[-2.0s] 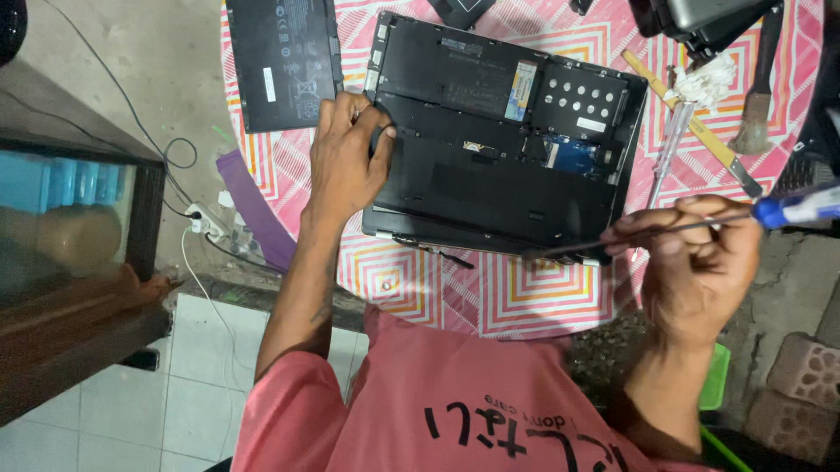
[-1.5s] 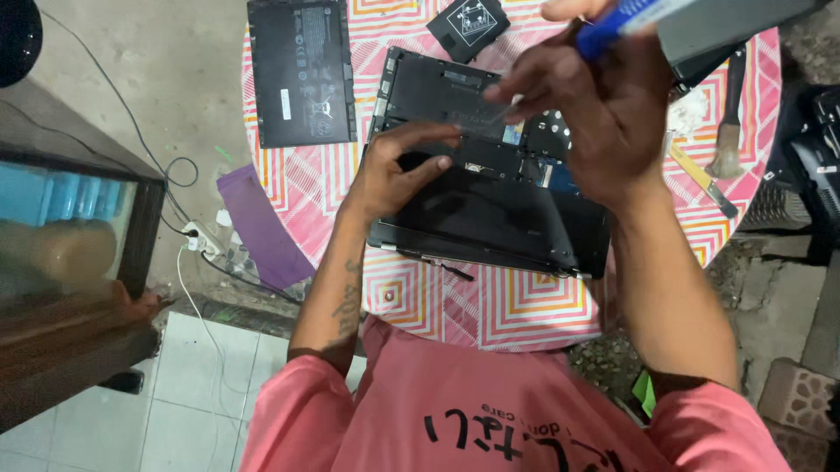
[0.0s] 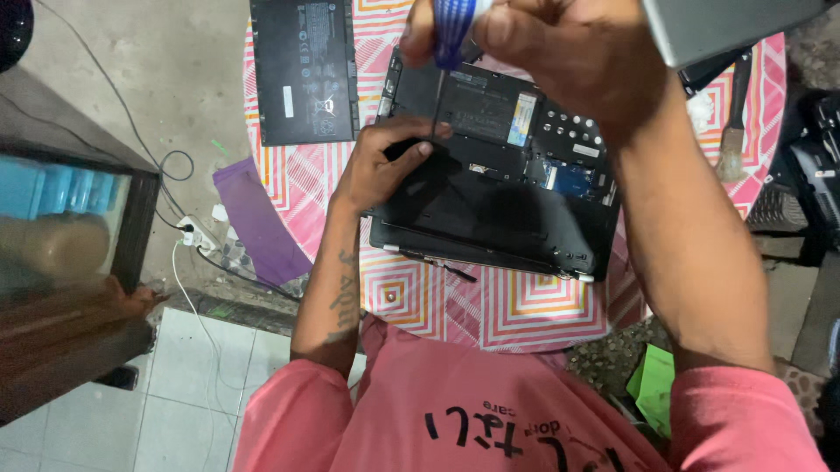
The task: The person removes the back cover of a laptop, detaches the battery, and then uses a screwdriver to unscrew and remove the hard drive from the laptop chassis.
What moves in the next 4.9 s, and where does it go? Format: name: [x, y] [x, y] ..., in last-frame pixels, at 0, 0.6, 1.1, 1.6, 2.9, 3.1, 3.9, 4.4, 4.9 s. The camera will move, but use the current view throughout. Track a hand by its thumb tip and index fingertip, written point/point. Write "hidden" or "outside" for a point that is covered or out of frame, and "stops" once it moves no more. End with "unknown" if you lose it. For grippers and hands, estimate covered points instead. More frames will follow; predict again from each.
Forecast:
long screwdriver with blue and white handle: [444, 72] [434, 66] [459, 75] [461, 88] [483, 61] [462, 57] [446, 68] [456, 68] [458, 69]
left hand: [432, 143]/[446, 133] [446, 140]/[428, 122] [437, 130]/[413, 142] [442, 133]/[434, 130] [430, 143]/[439, 122] [428, 136]/[426, 139] stops
right hand: [485, 19]/[420, 46] [415, 103]/[429, 107] [417, 112]/[430, 110] [409, 117]/[425, 96] [428, 84]/[467, 105] [419, 97]/[441, 104] [425, 105]/[434, 109] stops

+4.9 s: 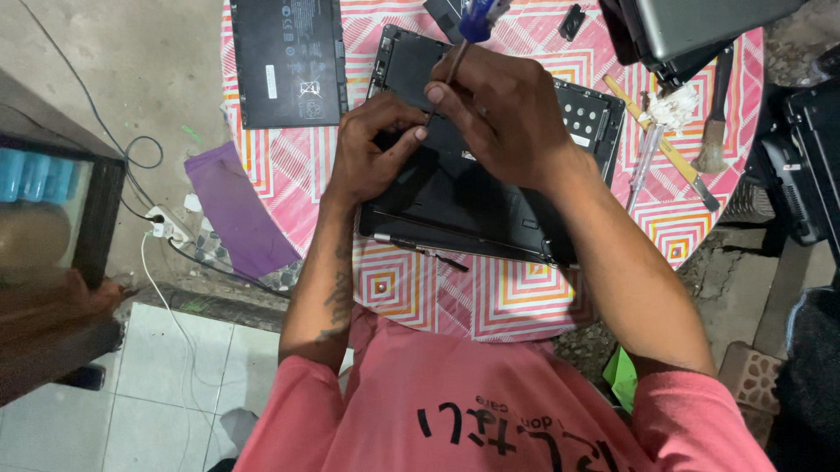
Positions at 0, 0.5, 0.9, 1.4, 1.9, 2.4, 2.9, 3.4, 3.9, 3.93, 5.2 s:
long screwdriver with blue and white handle: [463, 49] [458, 60] [457, 54] [487, 40] [467, 45] [464, 54] [520, 29] [658, 129] [633, 104] [633, 105] [620, 107]
left hand: [424, 126]/[424, 127] [427, 127]/[426, 127] [431, 131]/[421, 130] [418, 118]/[413, 122] [422, 128]/[427, 120] [441, 140]/[420, 118] [408, 126]/[407, 114] [411, 151]/[420, 141] [405, 147]/[416, 131] stops
right hand: [435, 84]/[440, 88] [431, 93]/[440, 98] [425, 97]/[435, 96] [445, 87]/[450, 86] [433, 93]/[441, 97] [423, 101]/[434, 100] [473, 89]/[472, 100] [566, 146]/[544, 161] [557, 107]/[533, 119] stops

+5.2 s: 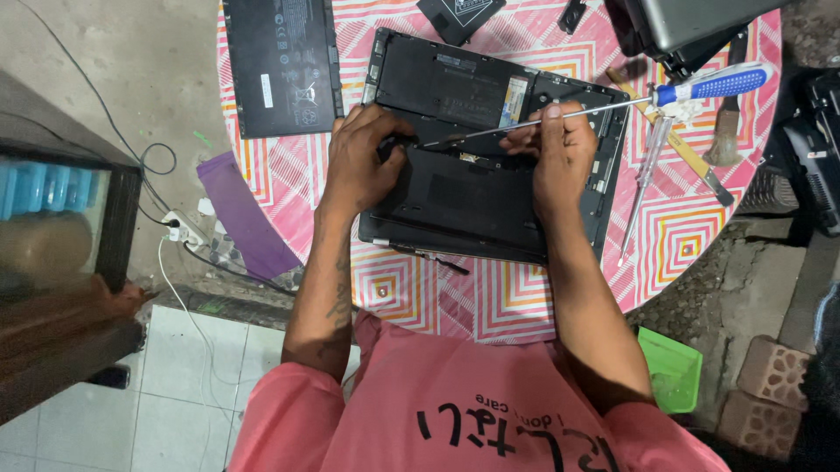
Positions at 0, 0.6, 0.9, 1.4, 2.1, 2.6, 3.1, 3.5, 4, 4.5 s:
long screwdriver with blue and white handle: [619, 105] [617, 105] [615, 107] [601, 119] [598, 88] [566, 62] [532, 84] [544, 71] [514, 65] [444, 59]
left hand: [401, 149]/[410, 137] [402, 150]/[411, 137] [401, 150]/[410, 137] [403, 151]/[409, 145] [406, 151]/[412, 145] [402, 152]/[411, 139] [400, 153]/[411, 140] [401, 152]/[410, 139] [402, 153]/[413, 135] [418, 132]/[410, 116]
right hand: [558, 107]/[536, 119] [554, 108]/[534, 118] [554, 107]/[533, 119] [566, 114]/[542, 121] [508, 107]/[496, 120] [479, 98]/[478, 125] [467, 105]/[465, 126] [468, 101]/[466, 130] [449, 101]/[451, 119] [405, 112]/[410, 110]

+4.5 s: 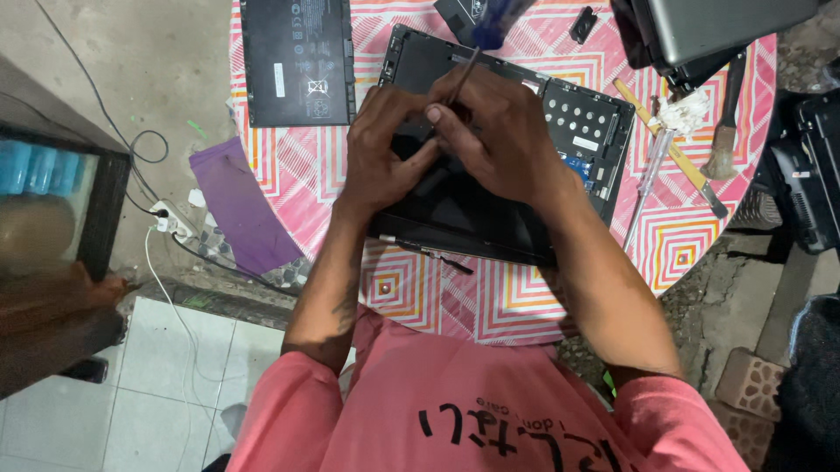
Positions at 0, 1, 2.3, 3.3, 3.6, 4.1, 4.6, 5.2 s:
long screwdriver with blue and white handle: [475, 56] [557, 230] [598, 213] [604, 200] [607, 190] [565, 203] [561, 207] [599, 215]
left hand: [439, 128]/[432, 112] [397, 118]/[404, 97] [416, 139]/[421, 141] [415, 139]/[422, 141] [414, 139]/[422, 139] [399, 127]/[413, 100] [402, 127]/[416, 104] [408, 132]/[419, 130]
right hand: [433, 107]/[435, 105] [500, 192]/[489, 187] [571, 179]/[534, 184] [580, 166]/[540, 175] [594, 157]/[553, 165] [525, 172]/[503, 172] [512, 182]/[503, 175] [541, 187]/[533, 183]

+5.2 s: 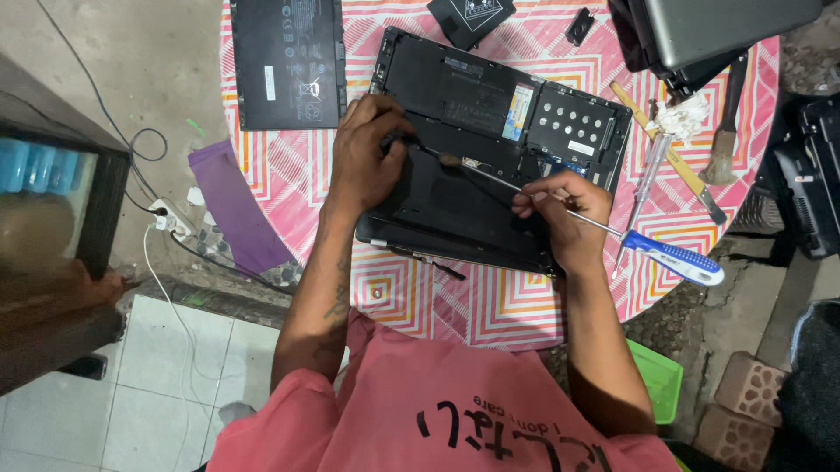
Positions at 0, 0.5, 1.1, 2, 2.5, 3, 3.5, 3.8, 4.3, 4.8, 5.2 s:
long screwdriver with blue and white handle: [593, 223] [597, 218] [606, 187] [614, 173] [591, 75] [580, 68] [621, 79] [618, 85] [611, 196] [619, 179] [608, 159]
left hand: [401, 137]/[411, 135] [406, 140]/[412, 141] [422, 157]/[420, 145] [429, 146]/[421, 143] [424, 152]/[417, 152] [424, 150]/[418, 151] [414, 126]/[411, 128] [412, 126]/[411, 128] [406, 119]/[408, 120] stops
right hand: [535, 194]/[527, 189] [541, 189]/[530, 188] [512, 163]/[496, 159] [492, 154]/[479, 152] [487, 106]/[472, 123] [478, 106]/[465, 121] [496, 108]/[481, 121] [486, 116]/[470, 133] [462, 158]/[450, 155] [468, 152]/[454, 152] [454, 146]/[448, 153]

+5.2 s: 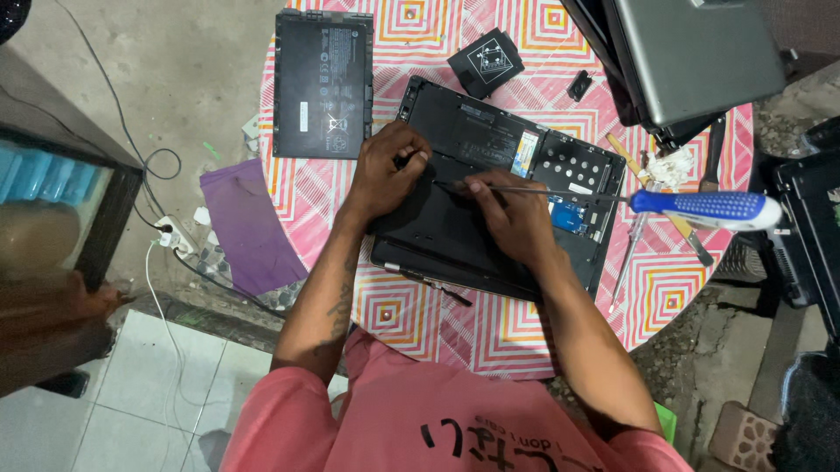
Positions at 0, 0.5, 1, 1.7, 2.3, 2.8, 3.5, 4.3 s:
long screwdriver with blue and white handle: [606, 197] [494, 105] [498, 118] [511, 116] [535, 103] [546, 92] stops
left hand: [426, 150]/[429, 155] [466, 138]/[481, 123] [472, 138]/[474, 131] [466, 151]/[452, 127] [418, 189]/[421, 176] [419, 188]/[422, 176] stops
right hand: [470, 178]/[463, 184] [456, 174]/[458, 169] [453, 178]/[459, 165] [460, 160]/[460, 161] [451, 148]/[477, 174] [452, 147]/[468, 172] stops

